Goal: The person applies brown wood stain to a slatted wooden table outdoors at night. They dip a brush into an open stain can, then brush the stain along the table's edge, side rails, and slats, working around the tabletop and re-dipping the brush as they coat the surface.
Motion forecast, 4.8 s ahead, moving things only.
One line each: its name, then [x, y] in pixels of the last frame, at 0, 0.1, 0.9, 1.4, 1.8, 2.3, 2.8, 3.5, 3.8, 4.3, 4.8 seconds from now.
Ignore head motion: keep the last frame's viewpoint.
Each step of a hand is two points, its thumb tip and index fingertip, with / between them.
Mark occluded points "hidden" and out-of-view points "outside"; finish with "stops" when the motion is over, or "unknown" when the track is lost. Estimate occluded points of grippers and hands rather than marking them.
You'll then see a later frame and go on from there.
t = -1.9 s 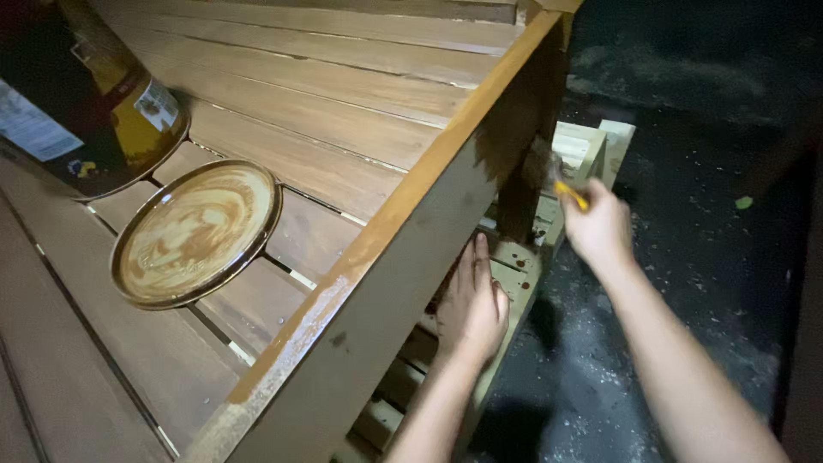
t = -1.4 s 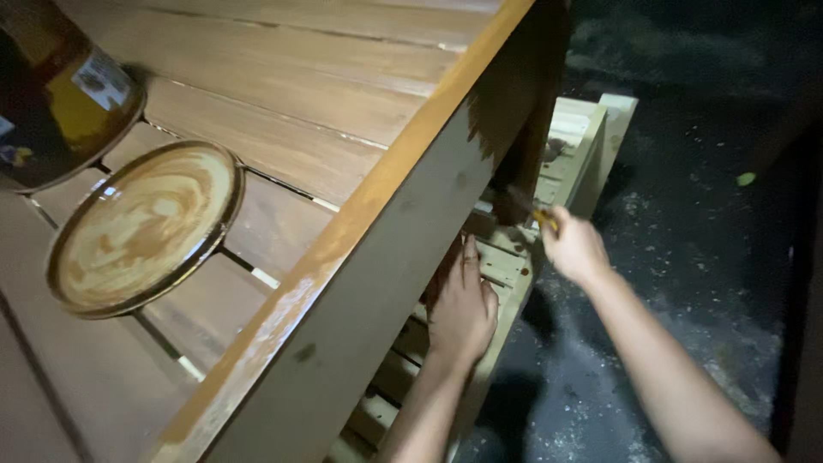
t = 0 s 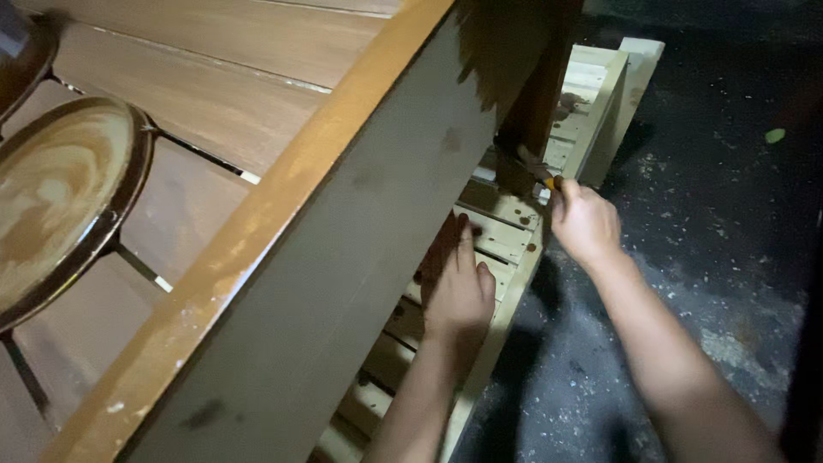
paintbrush with yellow handle: [540, 171] [539, 182] [579, 114] [525, 194] [560, 138] [637, 40] [543, 137] [549, 82] [495, 201] [437, 340] [514, 150]
left hand: [481, 266]/[459, 226] [483, 264]/[459, 220] [498, 253]/[474, 195] [489, 257]/[466, 204] [536, 251]/[518, 185] [570, 223]/[545, 114] [454, 184]/[372, 40] [301, 230]/[199, 105] [256, 337]/[148, 207] [192, 462]/[82, 320] [195, 379]/[85, 263]
right hand: [560, 205]/[565, 194] [560, 216]/[562, 193] [602, 156]/[603, 143] [553, 213]/[547, 204] [586, 162]/[591, 158] [659, 89]/[672, 77] [562, 180]/[568, 170] [537, 96]/[558, 105] [489, 233]/[503, 227] [440, 383]/[449, 379] [493, 151]/[518, 169]

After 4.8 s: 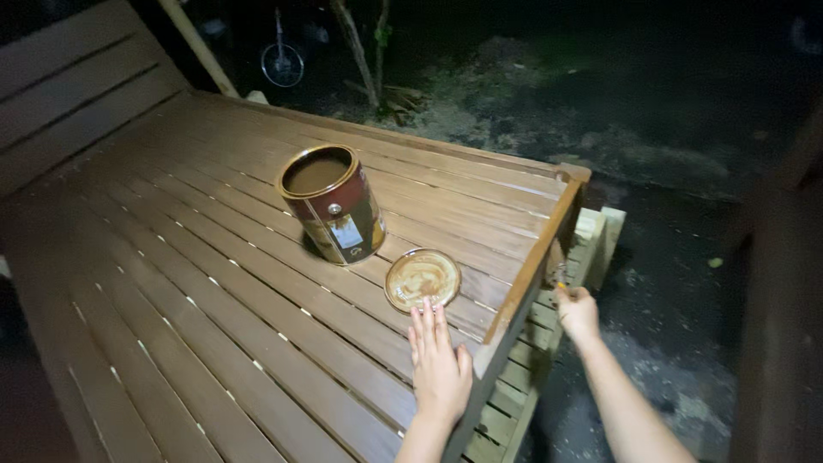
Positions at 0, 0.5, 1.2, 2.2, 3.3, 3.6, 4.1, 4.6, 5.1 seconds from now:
paintbrush with yellow handle: [558, 274] [548, 295] [585, 359] [563, 274] [531, 348] [556, 300] [560, 289] [528, 357] [532, 360]
left hand: [460, 347]/[434, 303] [455, 356]/[427, 309] [447, 405]/[421, 354] [462, 332]/[437, 290] [471, 367]/[447, 319] [475, 331]/[450, 286] [468, 323]/[444, 281] [473, 378]/[449, 330] [472, 368]/[449, 322]
right hand: [550, 274]/[559, 281] [536, 315]/[551, 303] [580, 379]/[585, 373] [559, 275]/[557, 285] [525, 359]/[531, 355] [546, 307]/[554, 306] [549, 297]/[556, 292] [519, 376]/[527, 364] [526, 375]/[531, 368]

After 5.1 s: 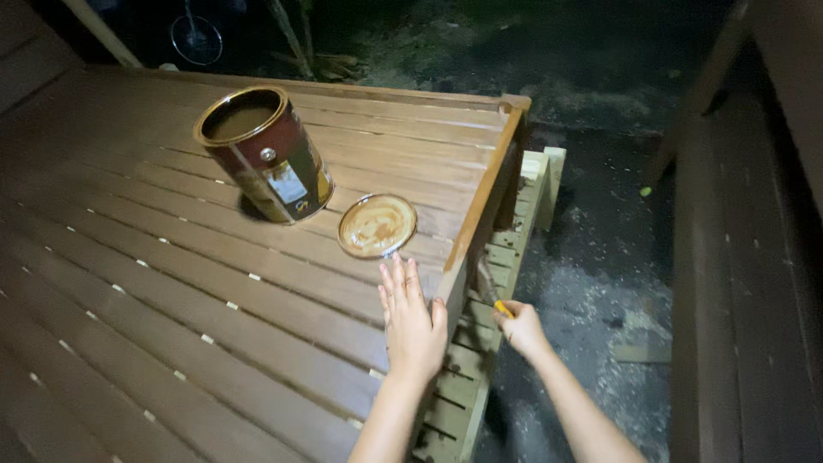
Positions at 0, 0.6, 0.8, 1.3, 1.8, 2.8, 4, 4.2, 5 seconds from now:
paintbrush with yellow handle: [492, 293] [519, 213] [513, 218] [484, 284] [528, 284] [527, 192] [502, 259] [497, 268] [485, 315]
left hand: [435, 302]/[406, 260] [436, 248]/[406, 210] [431, 254]/[401, 213] [433, 296]/[396, 253] [424, 313]/[390, 268] [443, 208]/[416, 175] [428, 289]/[398, 248] [432, 288]/[402, 248] [439, 278]/[411, 238]
right hand: [488, 308]/[492, 302] [509, 216]/[514, 215] [504, 229]/[510, 227] [479, 305]/[478, 297] [534, 304]/[545, 295] [525, 200]/[535, 198] [496, 266]/[505, 259] [494, 283]/[503, 275] [489, 339]/[497, 327]

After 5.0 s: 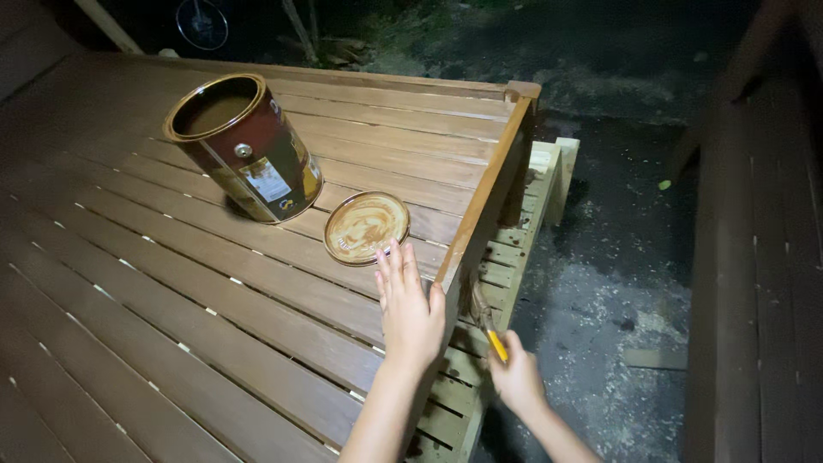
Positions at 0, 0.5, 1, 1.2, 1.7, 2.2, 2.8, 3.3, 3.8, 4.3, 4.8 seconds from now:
paintbrush with yellow handle: [486, 320] [495, 278] [503, 239] [486, 298] [504, 229] [500, 251] [535, 137] [505, 208] [500, 218] [507, 152] [515, 154]
left hand: [434, 286]/[403, 242] [430, 295]/[398, 254] [422, 298]/[388, 255] [423, 298]/[390, 255] [405, 294]/[372, 251] [415, 270]/[380, 225] [417, 207]/[386, 169] [412, 203]/[376, 165] [393, 208]/[353, 173] [377, 187]/[333, 155] [385, 182]/[344, 151]
right hand: [490, 346]/[498, 333] [497, 301]/[506, 289] [502, 261]/[514, 251] [494, 327]/[505, 307] [503, 257]/[514, 247] [502, 274]/[513, 265] [537, 158]/[548, 149] [530, 235]/[524, 212] [529, 238]/[516, 221] [523, 172]/[519, 169] [537, 167]/[528, 158]

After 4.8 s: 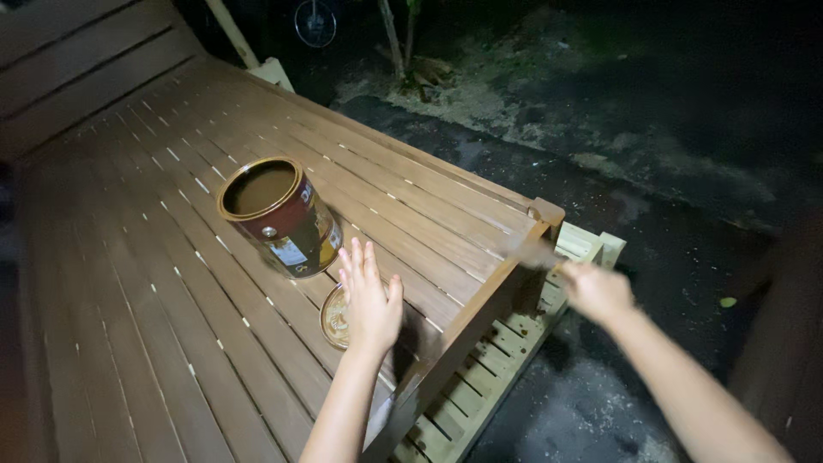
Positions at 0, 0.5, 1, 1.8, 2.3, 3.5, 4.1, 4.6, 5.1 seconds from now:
paintbrush with yellow handle: [545, 260] [501, 310] [509, 321] [440, 410] [417, 429] outside outside outside outside
left hand: [395, 279]/[365, 243] [382, 276]/[349, 242] [359, 298]/[326, 264] [340, 368]/[311, 330] [333, 381]/[303, 346] [296, 434]/[271, 392] [261, 452]/[233, 412] stops
right hand: [564, 281]/[558, 268] [536, 318]/[526, 310] [526, 354]/[524, 338] [468, 437]/[459, 417] outside/[437, 436] outside outside outside outside

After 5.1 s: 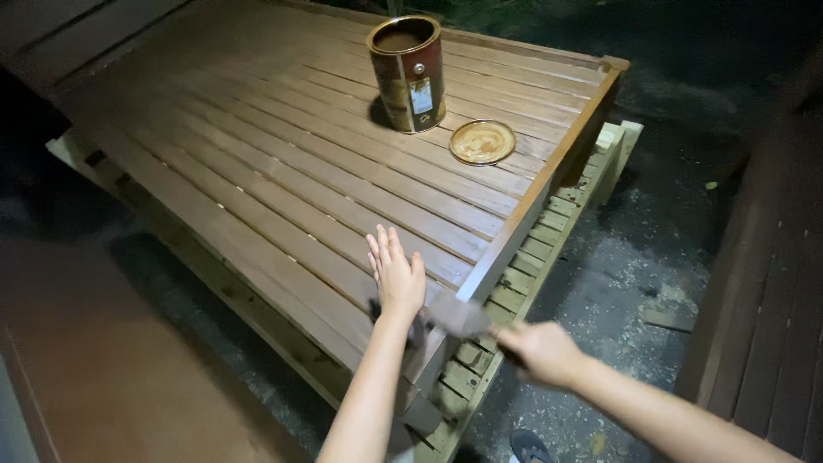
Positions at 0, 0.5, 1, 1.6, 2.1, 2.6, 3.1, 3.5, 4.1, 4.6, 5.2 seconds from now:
paintbrush with yellow handle: [476, 323] [546, 224] [590, 154] [555, 203] [538, 238] [547, 239] [561, 206] [548, 240] [548, 238] [539, 250] [538, 252]
left hand: [416, 255]/[388, 229] [429, 240]/[402, 214] [439, 224]/[412, 199] [456, 229]/[431, 201] [443, 246]/[420, 216] [459, 231]/[437, 203] [468, 233]/[447, 204] [467, 233]/[445, 205] [472, 234]/[449, 205] [482, 235]/[461, 204] [482, 238]/[463, 205]
right hand: [518, 357]/[491, 326] [567, 243]/[564, 230] [598, 172]/[603, 166] [553, 213]/[560, 216] [537, 248]/[544, 250] [542, 255]/[555, 249] [552, 222]/[567, 218] [545, 257]/[558, 253] [545, 248]/[555, 256] [539, 264]/[549, 268] [538, 267]/[546, 267]

